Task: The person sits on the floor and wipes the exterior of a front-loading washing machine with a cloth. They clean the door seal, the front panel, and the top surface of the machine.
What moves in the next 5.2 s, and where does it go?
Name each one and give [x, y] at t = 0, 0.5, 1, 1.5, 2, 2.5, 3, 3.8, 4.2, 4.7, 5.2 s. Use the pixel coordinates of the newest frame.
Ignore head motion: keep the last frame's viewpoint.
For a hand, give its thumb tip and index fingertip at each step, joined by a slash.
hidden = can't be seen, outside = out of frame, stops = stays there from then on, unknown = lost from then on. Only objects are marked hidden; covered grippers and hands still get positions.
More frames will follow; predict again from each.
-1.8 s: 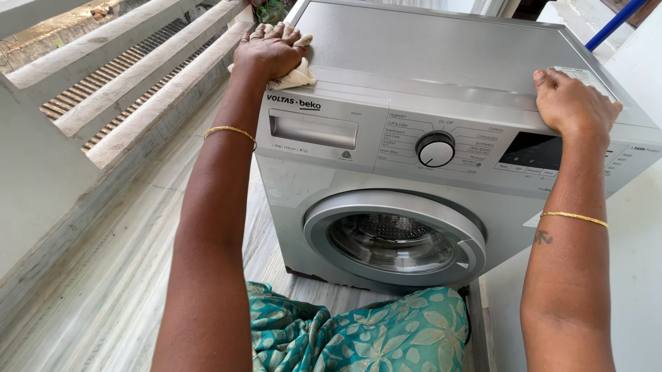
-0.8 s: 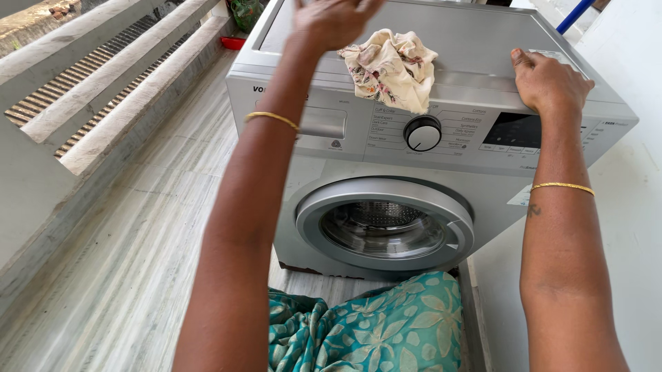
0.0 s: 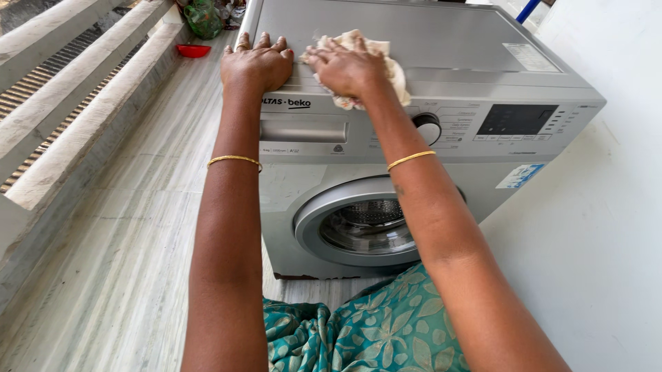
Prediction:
cream floral cloth: [360, 68] [444, 69] [544, 73] [449, 69] [370, 79] [543, 108] [460, 138] [476, 110] [512, 155] [467, 91] [340, 93]
left hand: [287, 51]/[281, 35] [280, 52]/[276, 36] [280, 54]/[277, 37] [278, 51]/[277, 38] [275, 45]/[267, 38] [268, 48]/[269, 48] [268, 47]/[265, 45] [270, 50]/[270, 54] [275, 48]/[272, 47] [278, 47]/[273, 52] [275, 45]/[268, 54]
right hand: [313, 59]/[316, 42] [416, 62]/[408, 44] [540, 75]/[555, 52] [399, 48]/[420, 49] [338, 63]/[344, 48] [554, 94]/[554, 83] [430, 155]/[435, 132] [448, 131]/[448, 102] [482, 168]/[493, 145] [444, 73]/[446, 68] [316, 108]/[316, 73]

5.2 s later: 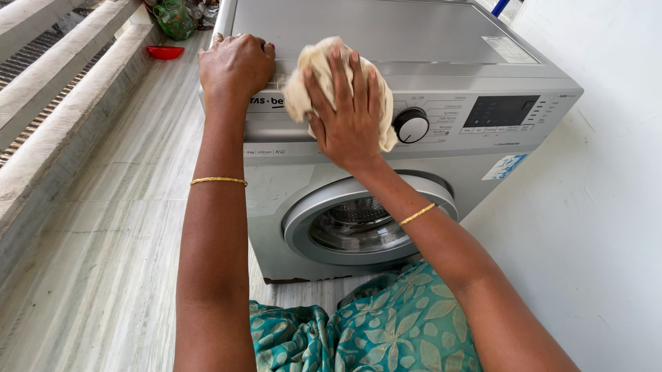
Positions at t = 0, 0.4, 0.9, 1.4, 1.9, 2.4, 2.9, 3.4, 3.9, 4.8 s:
cream floral cloth: [337, 93] [347, 105] [445, 81] [462, 140] [524, 136] [522, 89] [470, 115] [477, 149] [544, 106] [527, 77]
left hand: [266, 43]/[257, 53] [269, 42]/[259, 53] [264, 43]/[260, 53] [262, 42]/[254, 52] [259, 46]/[251, 50] [280, 59]/[261, 53] [354, 120]/[354, 81] [385, 123]/[385, 93] [383, 125]/[382, 95] [379, 117]/[374, 90]
right hand: [311, 109]/[311, 72] [316, 122]/[319, 89] [439, 63]/[436, 68] [437, 159]/[439, 132] [503, 147]/[519, 123] [508, 108]/[533, 77] [444, 137]/[448, 114] [449, 165]/[451, 148] [518, 125]/[538, 98] [535, 74]/[531, 73]

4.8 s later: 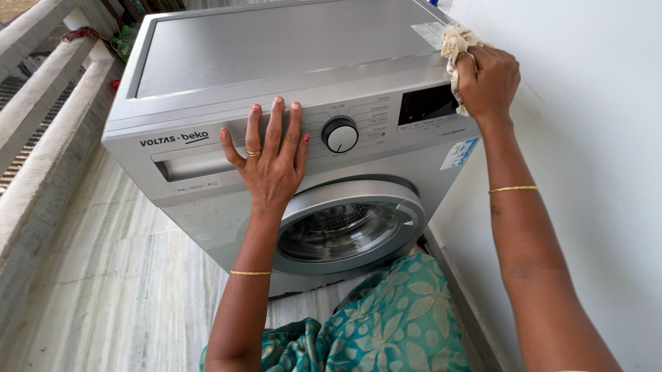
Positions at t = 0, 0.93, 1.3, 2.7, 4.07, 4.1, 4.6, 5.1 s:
cream floral cloth: [461, 62] [231, 88] [258, 76] [316, 84] [455, 62] [460, 61] [393, 76] [323, 80]
left hand: [308, 132]/[294, 105] [176, 102]/[169, 88] [208, 37]/[207, 12] [286, 75]/[281, 56] [457, 52]/[453, 33] [462, 52]/[458, 33] [385, 77]/[363, 82] [304, 62]/[299, 43]
right hand: [468, 59]/[465, 57] [190, 93]/[191, 71] [243, 68]/[236, 35] [304, 74]/[298, 56] [474, 54]/[453, 42] [481, 54]/[457, 40] [393, 65]/[389, 39] [312, 63]/[315, 49]

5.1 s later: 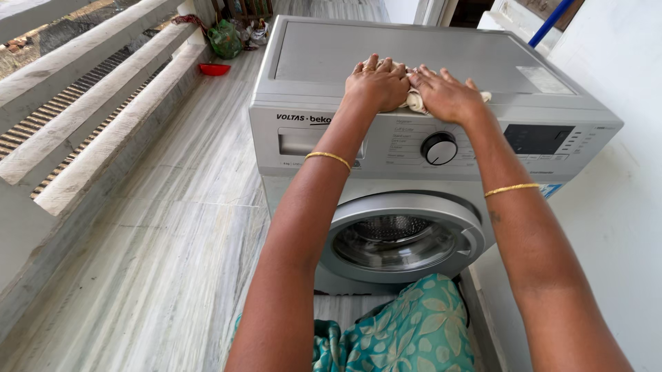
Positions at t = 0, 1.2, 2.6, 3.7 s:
cream floral cloth: [417, 95] [521, 108] [499, 105] [435, 98]
left hand: [408, 76]/[403, 60] [521, 95]/[509, 85] [487, 99]/[484, 83] [430, 90]/[416, 74]
right hand: [413, 78]/[414, 68] [528, 98]/[519, 88] [496, 92]/[492, 87] [435, 82]/[434, 76]

